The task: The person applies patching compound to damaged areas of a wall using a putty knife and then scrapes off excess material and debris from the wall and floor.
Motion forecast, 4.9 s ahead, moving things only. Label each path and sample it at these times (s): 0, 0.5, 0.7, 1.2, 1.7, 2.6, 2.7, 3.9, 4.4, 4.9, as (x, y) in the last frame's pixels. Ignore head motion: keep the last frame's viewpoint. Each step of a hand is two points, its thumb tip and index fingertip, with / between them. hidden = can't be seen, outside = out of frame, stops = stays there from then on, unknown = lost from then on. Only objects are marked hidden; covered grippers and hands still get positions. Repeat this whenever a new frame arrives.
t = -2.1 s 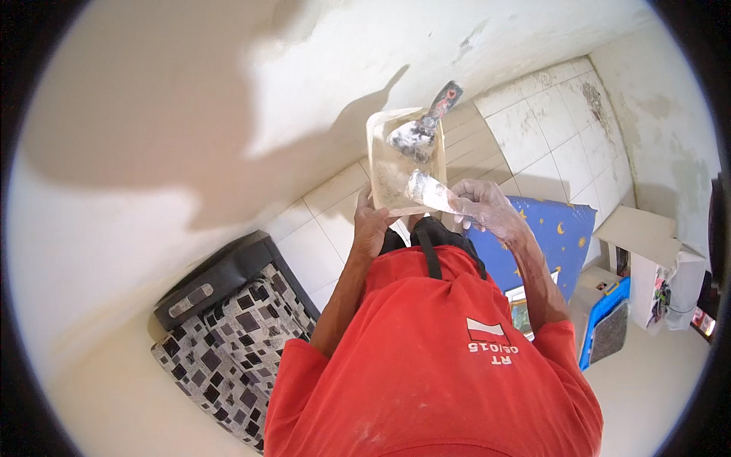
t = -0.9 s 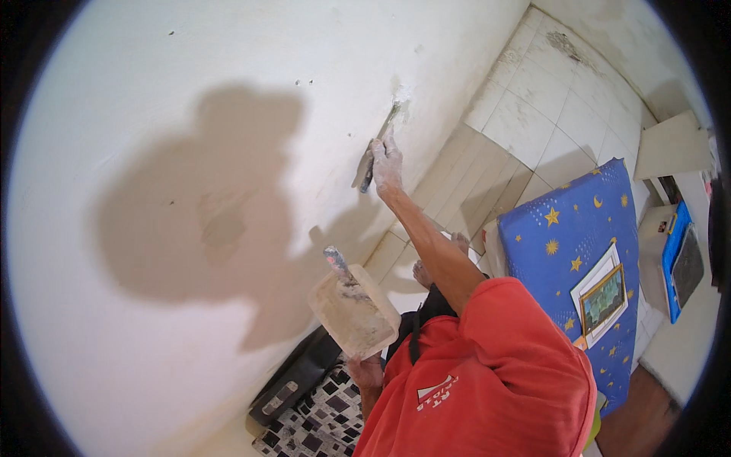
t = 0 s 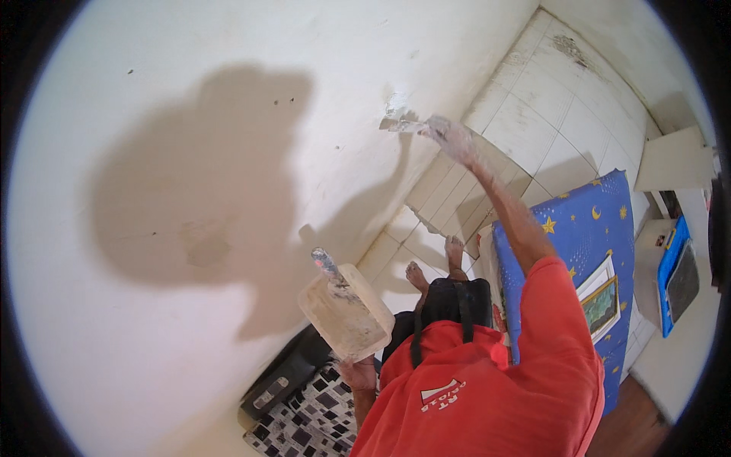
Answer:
beige plastic tray: (347, 313) (355, 321) (362, 321) (361, 322) (363, 322) (369, 322) (370, 322) (362, 321) (359, 318) (358, 314)
narrow putty knife with dark handle: (424, 128) (415, 102) (430, 97) (421, 125) (426, 126) (432, 125) (440, 125) (396, 162) (415, 143) (407, 154)
wide scraper with red and grey handle: (337, 279) (344, 286) (351, 287) (353, 284) (354, 285) (361, 284) (362, 284) (356, 285) (353, 281) (355, 278)
left hand: (347, 358)/(343, 333) (355, 367)/(354, 346) (364, 367)/(359, 346) (362, 368)/(358, 346) (366, 368)/(363, 347) (371, 369)/(367, 347) (371, 369)/(367, 346) (358, 370)/(357, 346) (357, 366)/(355, 341) (352, 362)/(353, 337)
right hand: (426, 131)/(426, 126) (403, 109)/(410, 105) (420, 98)/(424, 93) (412, 130)/(422, 125) (416, 130)/(429, 127) (422, 125)/(429, 124) (429, 125)/(437, 124) (390, 164)/(407, 139) (407, 153)/(425, 132) (400, 164)/(415, 143)

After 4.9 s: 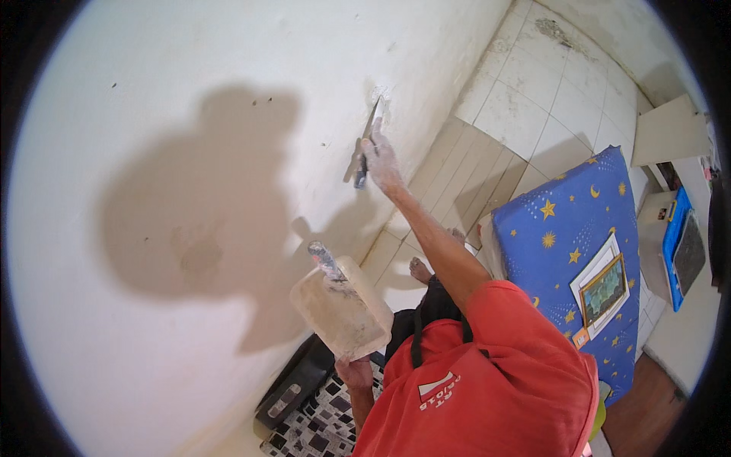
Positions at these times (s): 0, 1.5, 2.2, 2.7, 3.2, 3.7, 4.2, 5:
beige plastic tray: (342, 308) (363, 253) (358, 257) (351, 283) (340, 301) (331, 299) stops
narrow putty knife with dark handle: (370, 141) (377, 265) (404, 274) (418, 173) (348, 145) (361, 173) (360, 167) (341, 154)
wide scraper with red and grey handle: (333, 272) (365, 210) (358, 210) (350, 242) (333, 262) (325, 258) stops
left hand: (343, 357)/(340, 332) (367, 304)/(355, 272) (358, 305)/(350, 278) (355, 326)/(344, 302) (345, 344)/(332, 322) (338, 344)/(327, 320) stops
right hand: (364, 151)/(377, 129) (385, 281)/(379, 272) (408, 276)/(403, 275) (416, 173)/(407, 159) (343, 148)/(359, 123) (358, 164)/(369, 140) (353, 164)/(363, 137) (336, 158)/(353, 128)

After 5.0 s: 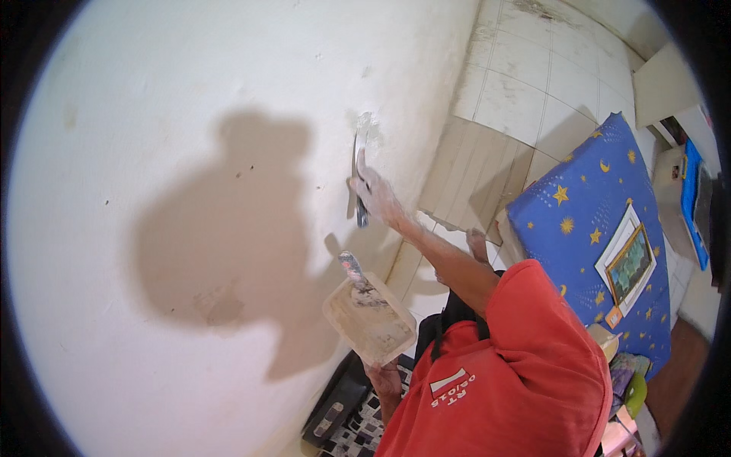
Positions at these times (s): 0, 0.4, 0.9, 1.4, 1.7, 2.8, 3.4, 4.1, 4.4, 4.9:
narrow putty knife with dark handle: (360, 178) (363, 162) (363, 166) (356, 182) (376, 162) (363, 182) (395, 169) (383, 164) (388, 196) (392, 193)
right hand: (355, 183)/(366, 150) (356, 165)/(366, 138) (357, 172)/(368, 146) (352, 185)/(366, 155) (369, 173)/(377, 148) (361, 182)/(364, 150) (384, 169)/(388, 146) (377, 166)/(375, 165) (378, 191)/(380, 171) (385, 184)/(386, 167)

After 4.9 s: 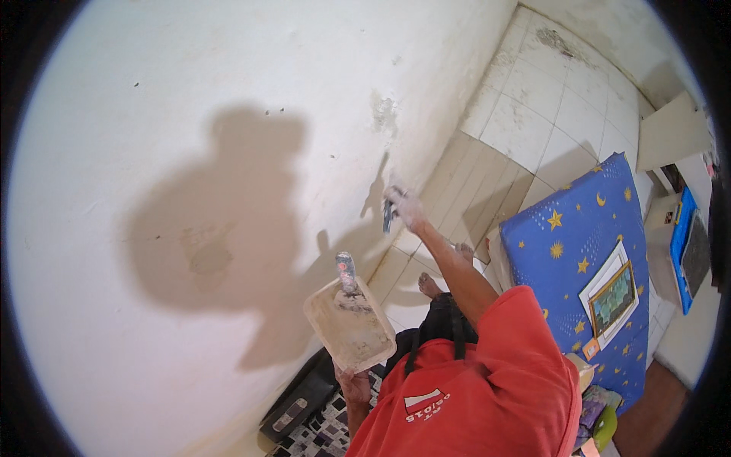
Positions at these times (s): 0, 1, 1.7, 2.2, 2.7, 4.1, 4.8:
beige plastic tray: (349, 324) (350, 327) (349, 319) (352, 301) (359, 289) (356, 303) (355, 304)
narrow putty knife with dark handle: (389, 198) (360, 210) (359, 168) (405, 211) (365, 293) (355, 158) (326, 164)
wide scraper with red and grey handle: (348, 286) (345, 289) (347, 280) (346, 260) (359, 245) (356, 264) (354, 262)
left hand: (350, 371)/(340, 345) (352, 370)/(342, 347) (350, 364)/(343, 340) (354, 350)/(347, 324) (368, 338)/(352, 307) (357, 350)/(346, 329) (353, 353)/(342, 329)
right hand: (384, 187)/(386, 171) (360, 216)/(359, 184) (366, 185)/(351, 145) (420, 229)/(396, 202) (377, 309)/(352, 299) (336, 149)/(329, 108) (319, 171)/(313, 126)

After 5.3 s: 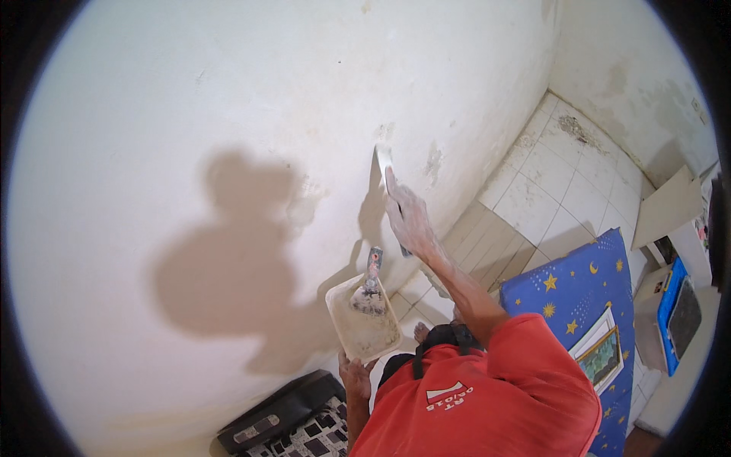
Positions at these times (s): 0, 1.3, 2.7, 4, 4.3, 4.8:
narrow putty knife with dark handle: (394, 197) (407, 169) (373, 143) (395, 184) (381, 182) (397, 217)
right hand: (394, 198)/(393, 169) (402, 182)/(404, 148) (396, 146)/(346, 150) (398, 186)/(375, 160) (387, 189)/(370, 160) (395, 233)/(384, 206)

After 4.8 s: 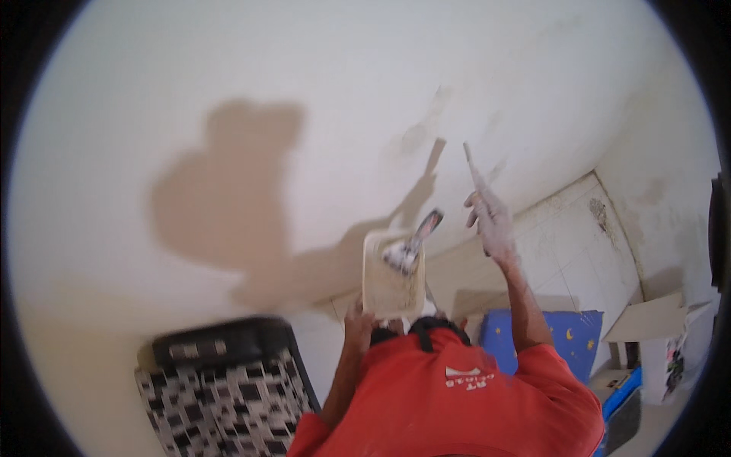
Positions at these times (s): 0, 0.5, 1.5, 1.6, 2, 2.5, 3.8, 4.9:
beige plastic tray: (394, 275) (407, 267) (412, 266) (412, 266) (411, 262) (398, 268) (400, 273) (387, 282)
narrow putty knife with dark handle: (481, 190) (444, 272) (430, 282) (425, 268) (431, 283) (448, 272) (453, 124) (485, 190)
wide scraper with red and grey handle: (413, 243) (429, 233) (434, 238) (434, 236) (431, 234) (418, 237) (416, 245) (398, 252)
left hand: (372, 309)/(368, 292) (387, 303)/(378, 280) (398, 302)/(386, 281) (397, 302)/(386, 282) (398, 301)/(384, 280) (383, 305)/(373, 285) (386, 309)/(373, 292) (378, 320)/(367, 305)
right hand: (474, 202)/(473, 175) (454, 277)/(448, 268) (428, 294)/(425, 285) (424, 283)/(424, 273) (424, 297)/(426, 286) (456, 266)/(443, 273) (447, 128)/(458, 124) (486, 183)/(485, 168)

